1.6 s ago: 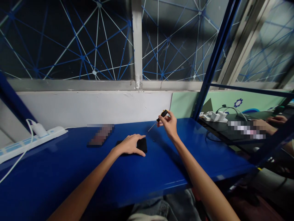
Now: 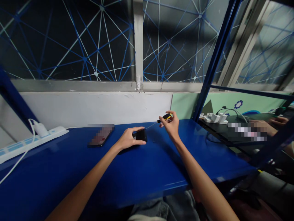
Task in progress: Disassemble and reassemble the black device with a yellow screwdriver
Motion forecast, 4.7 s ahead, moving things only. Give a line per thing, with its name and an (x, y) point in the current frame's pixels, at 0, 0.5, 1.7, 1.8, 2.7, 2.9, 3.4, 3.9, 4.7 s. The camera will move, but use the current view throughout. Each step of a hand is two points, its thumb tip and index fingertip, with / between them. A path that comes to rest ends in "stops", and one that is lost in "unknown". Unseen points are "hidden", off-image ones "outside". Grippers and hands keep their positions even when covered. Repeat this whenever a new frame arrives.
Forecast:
yellow and black screwdriver: (161, 120) (162, 133) (161, 133) (160, 133) (161, 133) (160, 133) (161, 135) stops
flat black device: (133, 139) (132, 145) (134, 143) stops
left hand: (144, 141)/(146, 128) (147, 152)/(148, 134) (148, 151)/(148, 136) (147, 151)/(148, 136) (146, 151)/(148, 136) (146, 150)/(148, 136) (146, 150)/(149, 135) (150, 150)/(149, 136) (149, 151)/(148, 136)
right hand: (160, 117)/(165, 113) (162, 125)/(166, 131) (162, 134)/(164, 132) (162, 133)/(164, 133) (162, 133)/(164, 132) (162, 131)/(164, 134) (163, 133)/(166, 135) (163, 132)/(165, 136) (163, 135)/(165, 137)

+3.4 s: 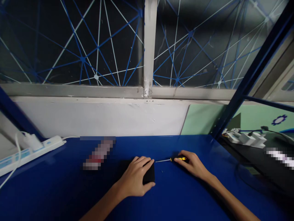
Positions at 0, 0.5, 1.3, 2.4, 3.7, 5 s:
yellow and black screwdriver: (172, 160) (173, 159) (172, 163) (181, 162) (176, 166) (175, 169)
left hand: (152, 185)/(156, 161) (157, 187)/(157, 162) (156, 186)/(155, 162) (161, 191)/(166, 174) (157, 173)/(159, 178) (152, 182)/(154, 163)
right hand: (175, 159)/(178, 161) (176, 159)/(177, 162) (175, 163)/(178, 165) (182, 152)/(193, 163) (176, 157)/(186, 168) (174, 160)/(185, 171)

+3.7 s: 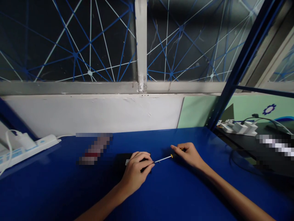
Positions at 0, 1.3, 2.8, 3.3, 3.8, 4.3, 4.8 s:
yellow and black screwdriver: (172, 156) (171, 158) (172, 162) stops
left hand: (153, 163)/(155, 168) (149, 172)/(151, 155) stops
right hand: (172, 147)/(182, 157) (171, 149)/(181, 160) (173, 164)/(176, 165) (173, 168)/(176, 164) (173, 170)/(174, 161) (172, 169)/(174, 164) (171, 166)/(174, 167)

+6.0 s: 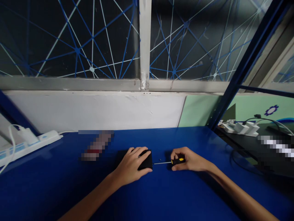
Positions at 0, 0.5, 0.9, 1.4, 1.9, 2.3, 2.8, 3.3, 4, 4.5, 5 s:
yellow and black screwdriver: (173, 162) (172, 162) (172, 161) (172, 162) (179, 153) (178, 156) (178, 156) (178, 154) (180, 153) (177, 155) (174, 158)
flat black device: (135, 161) (134, 160) (135, 160) (135, 160) (135, 160) (134, 159) (133, 165) (132, 166) (135, 155) (134, 153) (134, 152)
left hand: (150, 169)/(153, 153) (150, 169)/(153, 153) (150, 169)/(153, 153) (151, 169)/(153, 153) (142, 168)/(150, 152) (140, 167)/(148, 153) (142, 152)/(138, 138) (124, 160)/(146, 154) (130, 161)/(134, 149) (141, 160)/(146, 149) (153, 169)/(155, 162)
right hand: (172, 169)/(174, 163) (172, 168)/(173, 165) (171, 162)/(175, 168) (171, 165)/(174, 167) (178, 153)/(180, 158) (179, 156)/(180, 159) (178, 156)/(180, 159) (180, 155)/(181, 158) (179, 152)/(181, 157) (178, 154)/(180, 159) (173, 158)/(176, 164)

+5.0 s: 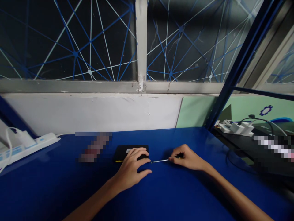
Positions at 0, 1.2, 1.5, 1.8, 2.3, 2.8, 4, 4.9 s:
yellow and black screwdriver: (170, 159) (168, 161) (168, 160) (168, 161) (168, 160) (169, 159) (168, 163) (167, 165)
left hand: (151, 169)/(152, 163) (148, 163)/(152, 166) (149, 163)/(153, 165) (148, 163)/(152, 165) (148, 162)/(152, 165) (143, 155)/(148, 154) (143, 153)/(146, 152) (142, 152)/(145, 151)
right hand: (170, 159)/(173, 164) (168, 161)/(170, 166) (169, 160)/(171, 165) (168, 161)/(171, 165) (168, 161)/(170, 165) (169, 158)/(171, 163) (167, 169)/(172, 165) (168, 171)/(172, 165)

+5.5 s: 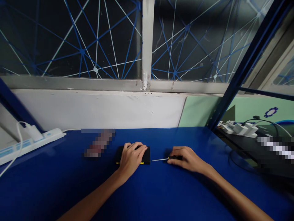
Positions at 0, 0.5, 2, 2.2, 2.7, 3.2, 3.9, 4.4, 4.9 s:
right hand: (169, 162)/(171, 161) (170, 162)/(173, 162) (170, 166)/(171, 159) (170, 163)/(172, 162) (171, 166)/(171, 157) (170, 161)/(171, 162) (169, 164)/(170, 161) (169, 160)/(173, 165) (169, 161)/(174, 166)

